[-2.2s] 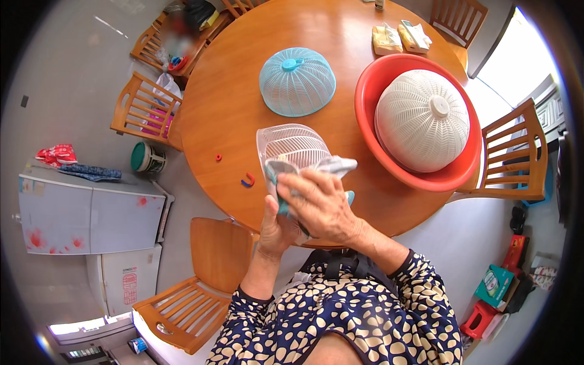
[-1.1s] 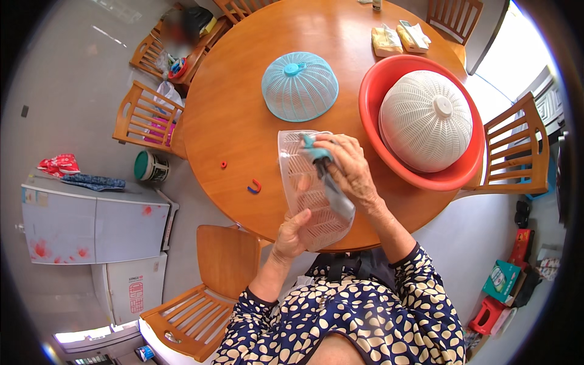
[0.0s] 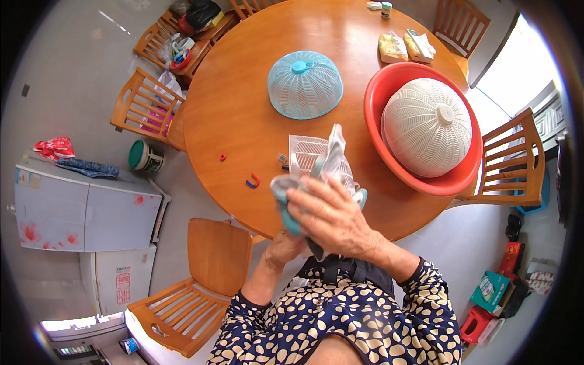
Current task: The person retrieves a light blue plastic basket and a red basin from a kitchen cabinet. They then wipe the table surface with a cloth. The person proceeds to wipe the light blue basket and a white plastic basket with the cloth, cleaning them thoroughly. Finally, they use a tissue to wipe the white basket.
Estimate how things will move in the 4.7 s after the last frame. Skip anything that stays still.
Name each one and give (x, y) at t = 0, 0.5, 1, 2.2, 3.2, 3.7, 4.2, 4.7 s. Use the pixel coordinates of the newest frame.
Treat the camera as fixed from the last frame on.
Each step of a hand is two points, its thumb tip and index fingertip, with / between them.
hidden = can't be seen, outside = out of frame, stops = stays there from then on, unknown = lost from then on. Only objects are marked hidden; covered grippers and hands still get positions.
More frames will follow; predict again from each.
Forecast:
translucent mesh food cover: (319, 178) (320, 198) (299, 169) (301, 187) (307, 178) (307, 190) (313, 175) (303, 190)
grey and teal cloth: (308, 192) (333, 159) (305, 189) (316, 182) (305, 195) (318, 149) (305, 190) (340, 185)
left hand: (305, 226)/(307, 196) (315, 229)/(310, 192) (289, 214)/(295, 187) (282, 189)/(312, 172) (303, 218)/(308, 181) (305, 225)/(310, 184) (304, 234)/(301, 182) (298, 231)/(296, 179)
right hand: (310, 220)/(298, 202) (322, 146)/(315, 140) (304, 212)/(298, 194) (316, 181)/(314, 153) (319, 211)/(307, 195) (318, 145)/(309, 132) (320, 203)/(309, 187) (338, 169)/(336, 157)

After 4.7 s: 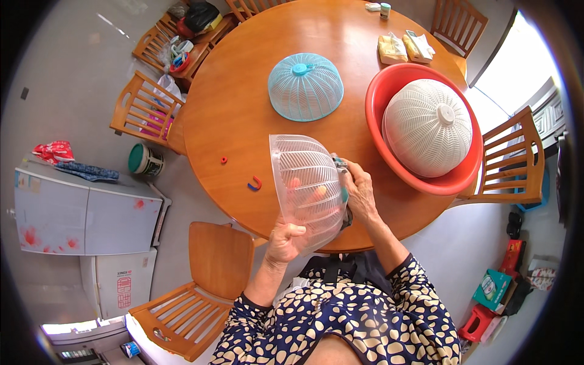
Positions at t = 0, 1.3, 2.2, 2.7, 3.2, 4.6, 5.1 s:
translucent mesh food cover: (307, 192) (305, 178) (311, 175) (317, 177) (316, 181) (303, 158) (253, 145)
grey and teal cloth: (343, 187) (331, 218) (327, 174) (308, 210) (332, 197) (317, 186) (258, 171)
left hand: (303, 233)/(300, 181) (310, 232)/(317, 226) (296, 220)/(273, 200) (295, 222)/(273, 200) (283, 217)/(274, 198) (264, 187)/(259, 173) (218, 172)/(211, 160)
right hand: (341, 171)/(338, 159) (338, 229)/(333, 220) (330, 181)/(326, 163) (312, 222)/(303, 210) (334, 207)/(333, 200) (318, 196)/(317, 188) (262, 182)/(260, 176)

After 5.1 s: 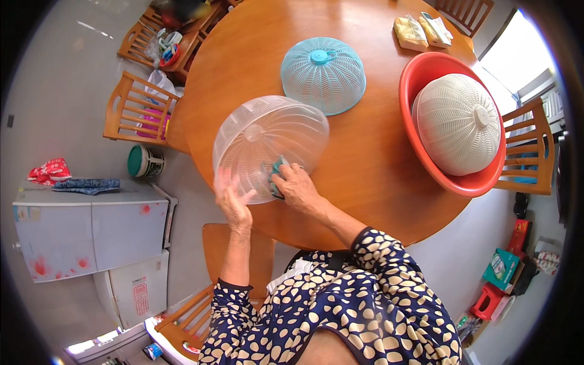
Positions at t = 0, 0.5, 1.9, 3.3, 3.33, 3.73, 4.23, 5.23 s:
translucent mesh food cover: (270, 148) (329, 144) (333, 164) (341, 167) (339, 167) (340, 168) (342, 163) (337, 170)
grey and teal cloth: (277, 175) (319, 172) (341, 182) (325, 186) (318, 192) (365, 166) (312, 203) (321, 213)
left hand: (235, 184)/(223, 168) (290, 179)/(273, 158) (285, 189)/(280, 162) (307, 208)/(295, 184) (306, 208)/(295, 184) (302, 207)/(290, 183) (304, 205)/(292, 179) (297, 206)/(287, 181)
right hand: (283, 186)/(280, 180) (319, 184)/(317, 177) (343, 195)/(342, 190) (333, 200)/(330, 185) (329, 204)/(323, 191) (360, 185)/(363, 175) (323, 214)/(310, 202) (331, 224)/(321, 215)

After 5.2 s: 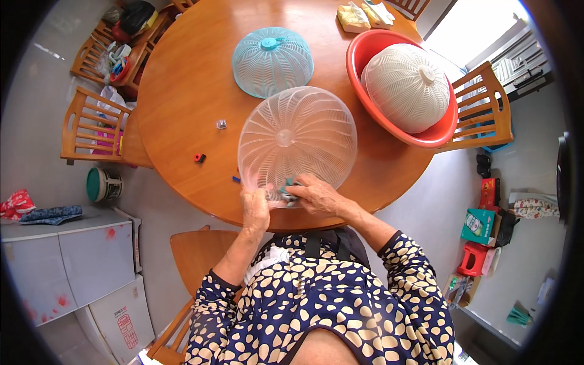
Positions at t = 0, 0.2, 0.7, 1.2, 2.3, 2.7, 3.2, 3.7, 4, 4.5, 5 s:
translucent mesh food cover: (297, 146) (291, 147) (289, 136) (300, 149) (310, 155) (313, 149) (308, 148) (310, 150) (309, 151) (304, 142) (303, 141)
grey and teal cloth: (289, 191) (314, 176) (271, 184) (316, 170) (305, 172) (285, 139) (265, 155) (267, 126) (264, 154) (272, 170) (356, 151)
left hand: (264, 187)/(249, 166) (252, 184)/(239, 160) (278, 182)/(254, 162) (269, 186)/(251, 163) (271, 193)/(254, 162) (275, 192)/(260, 161) (276, 190)/(268, 166) (279, 194)/(272, 172) (276, 192)/(273, 171) (276, 179)/(264, 156) (294, 191)/(289, 165)
right hand: (301, 200)/(289, 192) (317, 194)/(313, 181) (282, 197)/(281, 189) (324, 174)/(322, 166) (311, 184)/(309, 176) (289, 141)/(286, 122) (264, 145)/(263, 137) (269, 124)/(270, 111) (271, 148)/(264, 139) (285, 164)/(274, 157) (348, 150)/(363, 143)

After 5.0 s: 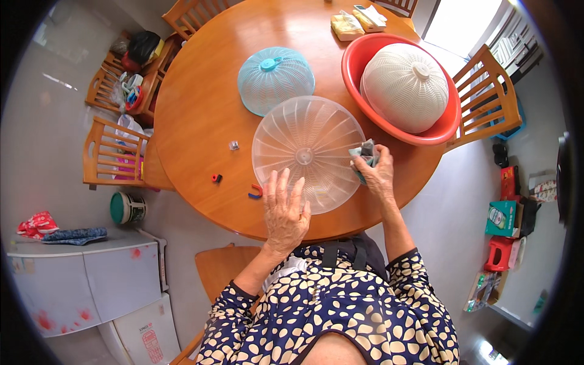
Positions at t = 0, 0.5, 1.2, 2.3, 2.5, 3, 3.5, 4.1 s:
translucent mesh food cover: (308, 154) (273, 170) (257, 179) (251, 178) (254, 174) (280, 175) (324, 160) (311, 145)
grey and teal cloth: (364, 158) (332, 187) (304, 154) (321, 181) (285, 183) (332, 165) (342, 165) (338, 154)
left hand: (304, 202)/(297, 178) (280, 157)/(284, 149) (260, 172)/(272, 155) (247, 177)/(267, 158) (252, 171)/(273, 151) (267, 170)/(290, 148) (265, 181)/(270, 182) (270, 172)/(274, 168)
right hand: (355, 158)/(370, 149) (325, 192)/(337, 176) (308, 168)/(304, 145) (328, 184)/(319, 166) (308, 187)/(295, 170) (329, 161)/(325, 141) (341, 155)/(339, 146) (342, 147)/(338, 135)

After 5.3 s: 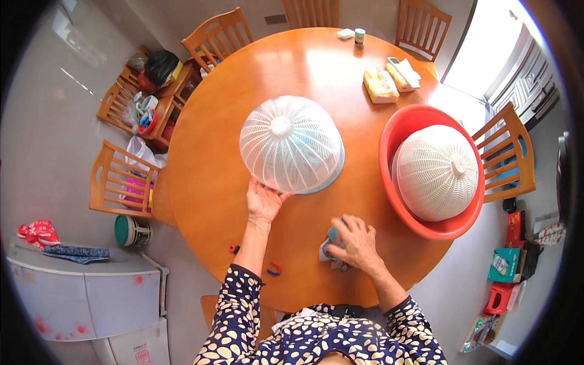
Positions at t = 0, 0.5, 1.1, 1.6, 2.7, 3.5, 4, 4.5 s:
translucent mesh food cover: (291, 145) (301, 145) (296, 161) stops
grey and teal cloth: (334, 249) (345, 241) (345, 241) (345, 241) (345, 241) (348, 241) (350, 241) (389, 252)
white plastic mesh food cover: (435, 172) (435, 172) (435, 172) (435, 172) (462, 169) (426, 216) (280, 259) (319, 255)
left hand: (252, 173)/(269, 165) (266, 163)/(270, 165) (260, 186)/(262, 185) (333, 180)/(319, 161) (454, 196)/(425, 154) (347, 236)/(363, 212) (225, 288)/(245, 265) (301, 280)/(307, 262)
right hand: (332, 242)/(338, 216) (326, 161)/(344, 136) (316, 189)/(333, 158) (425, 205)/(434, 194) (497, 183)/(495, 167) (477, 217)/(476, 188) (351, 236)/(353, 216) (391, 257)/(392, 246)

